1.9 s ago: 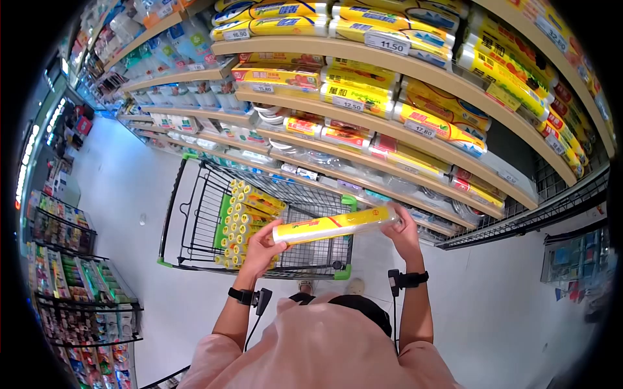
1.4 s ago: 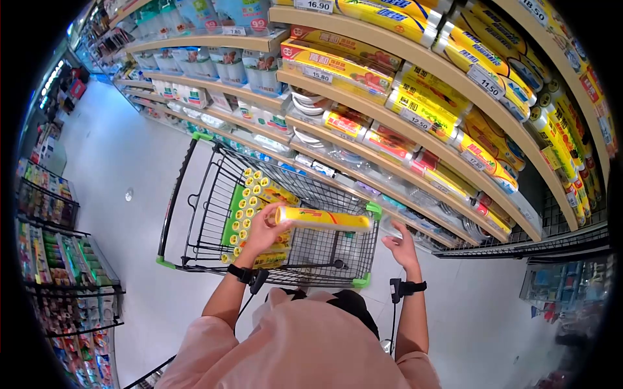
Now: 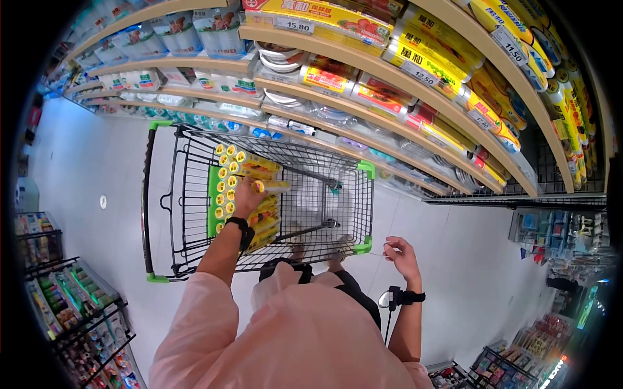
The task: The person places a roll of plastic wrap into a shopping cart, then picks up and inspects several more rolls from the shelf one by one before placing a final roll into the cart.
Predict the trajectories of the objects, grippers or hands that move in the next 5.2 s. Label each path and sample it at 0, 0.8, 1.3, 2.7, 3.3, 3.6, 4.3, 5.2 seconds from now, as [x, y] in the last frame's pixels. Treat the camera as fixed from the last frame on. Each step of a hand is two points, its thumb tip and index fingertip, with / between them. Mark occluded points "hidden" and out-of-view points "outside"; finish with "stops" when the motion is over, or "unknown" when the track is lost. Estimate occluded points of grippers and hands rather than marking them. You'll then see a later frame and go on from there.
yellow plastic wrap roll: [273, 186] [269, 244] [271, 245] hidden hidden hidden hidden hidden
yellow and blue plastic wrap roll: hidden hidden hidden [517, 113] [513, 113] [515, 117] [526, 169] [508, 194]
left hand: [267, 192]/[253, 180] [265, 257]/[255, 247] [259, 257]/[256, 245] [427, 191]/[425, 176] [448, 210]/[447, 200] [450, 214]/[448, 203] [457, 193]/[455, 188] [507, 193]/[505, 182]
right hand: [386, 246]/[387, 239] [373, 242]/[374, 235] [375, 242]/[376, 235] [503, 183]/[504, 179] [520, 134]/[520, 126] [520, 135]/[524, 126] [524, 190]/[522, 183] [515, 205]/[503, 199]

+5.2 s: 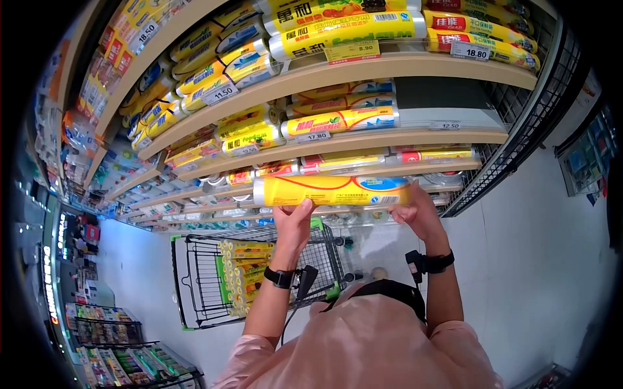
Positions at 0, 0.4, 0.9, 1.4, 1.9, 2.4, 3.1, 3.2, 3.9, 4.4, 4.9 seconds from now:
yellow and blue plastic wrap roll: [333, 191] [332, 187] [329, 196] [330, 191] [329, 191] [312, 202] [250, 237] [242, 241] [221, 254] [219, 260] [229, 258]
left hand: [304, 198]/[301, 187] [305, 198]/[310, 189] [310, 206]/[310, 192] [303, 198]/[309, 188] [309, 205]/[310, 191] [284, 212]/[291, 201] [223, 246]/[224, 226] [212, 247]/[215, 232] [201, 268]/[200, 253] [215, 269]/[210, 261] [229, 260]/[221, 256]
right hand: [410, 184]/[395, 188] [396, 196]/[397, 179] [403, 188]/[393, 177] [396, 198]/[400, 173] [404, 185]/[397, 174] [382, 199]/[384, 173] [323, 224]/[326, 207] [312, 233]/[320, 212] [279, 238]/[282, 229] [276, 255]/[281, 249] [286, 265]/[287, 261]

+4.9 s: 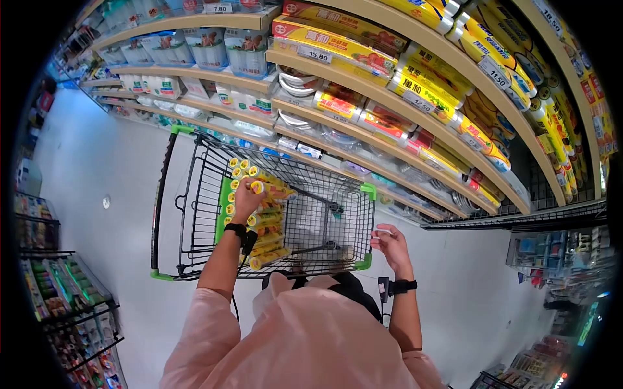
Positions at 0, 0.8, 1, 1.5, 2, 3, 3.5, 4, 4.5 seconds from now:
yellow and blue plastic wrap roll: [274, 192] [273, 192] [274, 191] [279, 196] [282, 238] [278, 243] [296, 247] hidden hidden
left hand: [266, 193]/[254, 183] [266, 197]/[261, 186] [267, 195]/[260, 184] [277, 201]/[267, 190] [277, 246]/[265, 234] [270, 255]/[261, 242] [305, 222]/[298, 223] [370, 224]/[378, 215] [438, 212]/[437, 207]
right hand: [380, 232]/[378, 227] [384, 236]/[382, 230] [383, 235]/[380, 229] [384, 237]/[382, 232] [388, 236]/[385, 230] [395, 240]/[391, 237] [414, 234]/[403, 239] [439, 237]/[440, 232] [482, 216]/[481, 214]

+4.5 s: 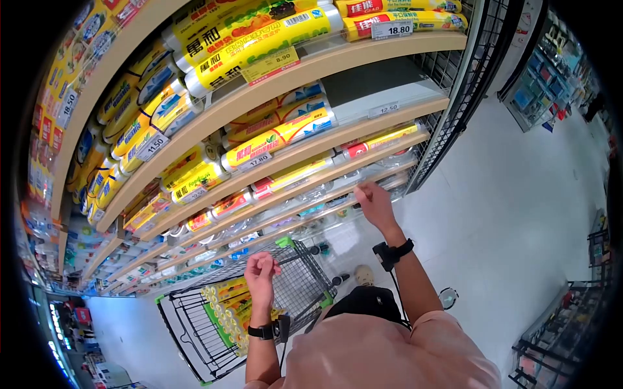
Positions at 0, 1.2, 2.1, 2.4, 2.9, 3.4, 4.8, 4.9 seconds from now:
yellow and blue plastic wrap roll: [274, 107] [263, 107] [277, 105] [294, 145] [292, 206] [292, 215] [303, 221] [305, 220]
left hand: [270, 259]/[268, 255] [278, 273]/[270, 264] [274, 260]/[274, 255] [265, 250]/[265, 234] [233, 238]/[239, 225] [226, 252]/[236, 236] [265, 268]/[236, 244] [261, 265]/[241, 239]
right hand: [357, 193]/[358, 191] [288, 88]/[294, 75] [311, 96]/[319, 101] [352, 128]/[351, 133] [360, 176]/[354, 180] [354, 184]/[345, 179] [364, 179]/[356, 174] [366, 181]/[358, 171]

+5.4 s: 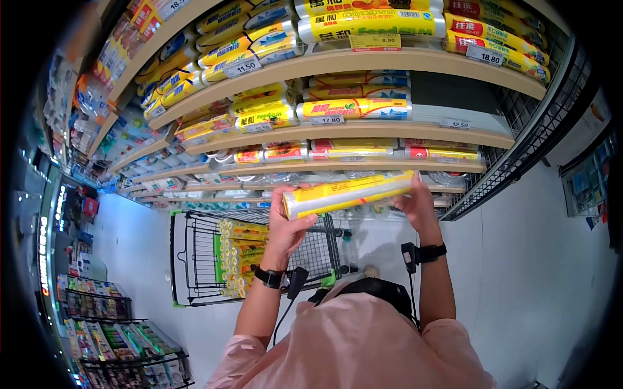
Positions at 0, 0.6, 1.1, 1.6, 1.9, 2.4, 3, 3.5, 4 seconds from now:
yellow and blue plastic wrap roll: [350, 194] [349, 190] [337, 196] [320, 205] [291, 218] [237, 237] [233, 239] [245, 246] [251, 268]
left hand: [316, 219]/[293, 189] [305, 214]/[291, 191] [304, 216]/[289, 188] [280, 220]/[273, 203] [255, 234]/[249, 215] [225, 244]/[222, 232] [231, 242]/[225, 236] [244, 250]/[237, 244] [249, 272]/[243, 261]
right hand: [415, 174]/[405, 176] [414, 179]/[405, 171] [400, 182]/[392, 176] [378, 195]/[378, 182] [346, 209]/[348, 196] [303, 236]/[308, 229] [294, 248]/[296, 244] [299, 255]/[301, 253] [291, 249]/[293, 247]

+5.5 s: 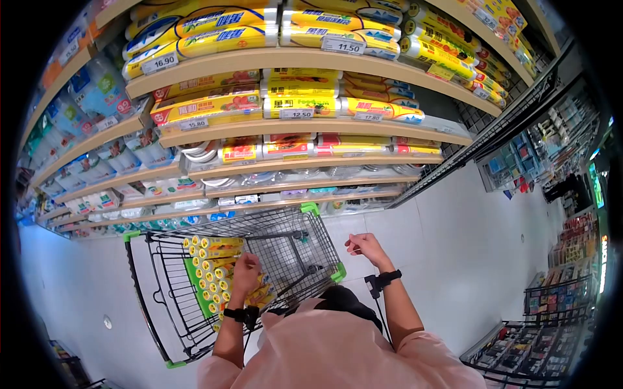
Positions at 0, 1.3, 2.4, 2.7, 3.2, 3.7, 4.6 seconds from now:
yellow and blue plastic wrap roll: [383, 110] [383, 110] [382, 111] [388, 107] [433, 120] [417, 173] [414, 172]
left hand: [260, 265]/[256, 261] [361, 197]/[362, 200] [379, 217]/[378, 214] [377, 217]/[376, 214] [371, 183]/[375, 183] [411, 161]/[401, 152] [416, 173]/[402, 150]
right hand: [351, 237]/[348, 246] [430, 164]/[427, 162] [416, 116]/[414, 108] [420, 106]/[421, 98] [463, 124]/[455, 124] [455, 173]/[447, 173] [451, 176]/[442, 170]

